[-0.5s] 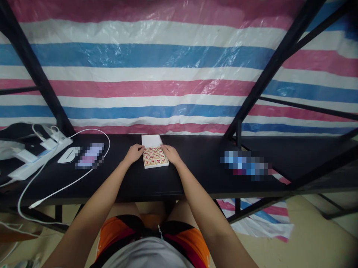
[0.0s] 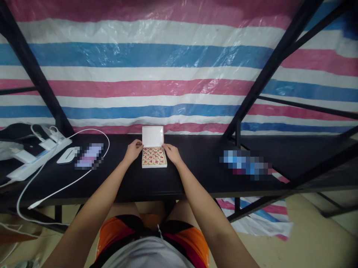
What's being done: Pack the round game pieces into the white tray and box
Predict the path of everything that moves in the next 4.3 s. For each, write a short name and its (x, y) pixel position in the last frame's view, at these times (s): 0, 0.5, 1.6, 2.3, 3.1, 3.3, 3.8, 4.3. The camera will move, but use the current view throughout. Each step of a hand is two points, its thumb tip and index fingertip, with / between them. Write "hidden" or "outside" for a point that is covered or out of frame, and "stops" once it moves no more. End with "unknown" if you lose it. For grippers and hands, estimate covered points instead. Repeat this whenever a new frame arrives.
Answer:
yellow printed box lid with white inside: (153, 136) (155, 149) (154, 157) (154, 157) (157, 147) (155, 146) (158, 143) (156, 149)
left hand: (143, 145)/(143, 142) (141, 147)/(144, 144) (149, 155)/(144, 148) (152, 151)/(150, 145) (149, 149)/(149, 149) (148, 146)/(147, 145) (143, 145)/(137, 151) (148, 144)/(147, 138)
right hand: (164, 144)/(160, 146) (169, 141)/(164, 143) (162, 149)/(161, 147) (158, 150)/(159, 149) (163, 143)/(166, 144) (161, 144)/(164, 144) stops

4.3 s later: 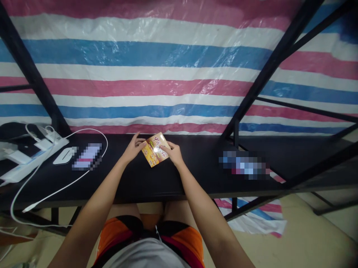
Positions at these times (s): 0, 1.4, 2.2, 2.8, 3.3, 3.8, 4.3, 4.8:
yellow printed box lid with white inside: (156, 150) (154, 146) (152, 157) (156, 142) (155, 148) (150, 146) (163, 142) (153, 144)
left hand: (148, 145)/(147, 139) (149, 153)/(147, 146) (141, 147)/(146, 141) (148, 150)/(147, 144) (150, 149)/(150, 150) (150, 147)/(146, 141) (154, 154)/(157, 146) (149, 147)/(149, 144)
right hand: (160, 147)/(160, 144) (160, 148)/(160, 146) (161, 151)/(158, 142) (160, 150)/(162, 141) (161, 146)/(160, 146) (157, 148)/(156, 146) (159, 146)/(155, 149) (163, 145)/(161, 143)

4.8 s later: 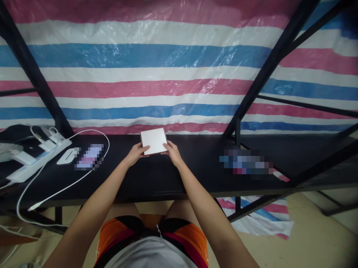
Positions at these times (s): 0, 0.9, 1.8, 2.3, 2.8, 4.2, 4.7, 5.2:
yellow printed box lid with white inside: (154, 144) (157, 146) (156, 154) (156, 145) (159, 139) (152, 140) stops
white tray of round game pieces: (154, 141) hidden (156, 164) (156, 158) stops
left hand: (150, 146)/(149, 144) (152, 149)/(152, 143) (149, 150)/(148, 151) (146, 144)/(146, 141) (145, 145)/(146, 137) (145, 146)/(146, 144) (147, 147)/(147, 147) (143, 148)/(147, 146)
right hand: (163, 144)/(161, 142) (161, 144)/(162, 143) (164, 146)/(164, 151) (167, 142)/(166, 140) (168, 142)/(170, 135) (163, 144)/(161, 143) (165, 146)/(160, 146) (166, 149)/(160, 146)

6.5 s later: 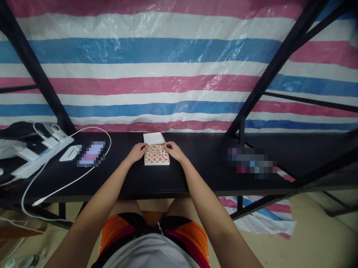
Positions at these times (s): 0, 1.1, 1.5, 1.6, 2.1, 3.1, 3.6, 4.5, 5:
left hand: (146, 147)/(148, 144) (146, 147)/(148, 145) (146, 147)/(148, 145) (146, 147)/(148, 145) (146, 147)/(148, 144) (147, 147)/(145, 153) stops
right hand: (164, 147)/(163, 146) (168, 147)/(168, 148) (168, 146)/(167, 147) (167, 146)/(167, 148) (166, 148)/(167, 150) (167, 146)/(167, 149) (168, 146)/(165, 145) (172, 144)/(171, 144) (170, 147)/(170, 148)

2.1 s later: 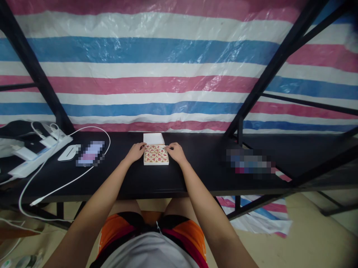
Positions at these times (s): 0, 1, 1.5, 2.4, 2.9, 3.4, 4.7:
left hand: (145, 147)/(147, 144) (146, 147)/(144, 153) stops
right hand: (166, 148)/(166, 150) (166, 146)/(166, 149) (167, 146)/(164, 145) (171, 144)/(170, 144) (169, 147)/(169, 148) (163, 148)/(161, 148) (176, 148)/(176, 145)

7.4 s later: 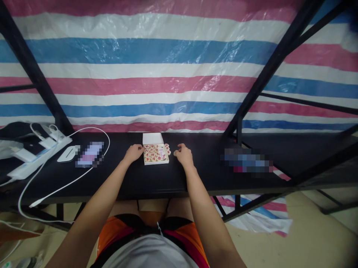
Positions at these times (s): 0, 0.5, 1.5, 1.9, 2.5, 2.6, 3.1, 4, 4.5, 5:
right hand: (177, 152)/(177, 147) (171, 153)/(170, 150) (157, 158)/(156, 157) (159, 159)/(156, 156) (175, 144)/(174, 145) (175, 144)/(173, 144) (175, 147)/(169, 145) stops

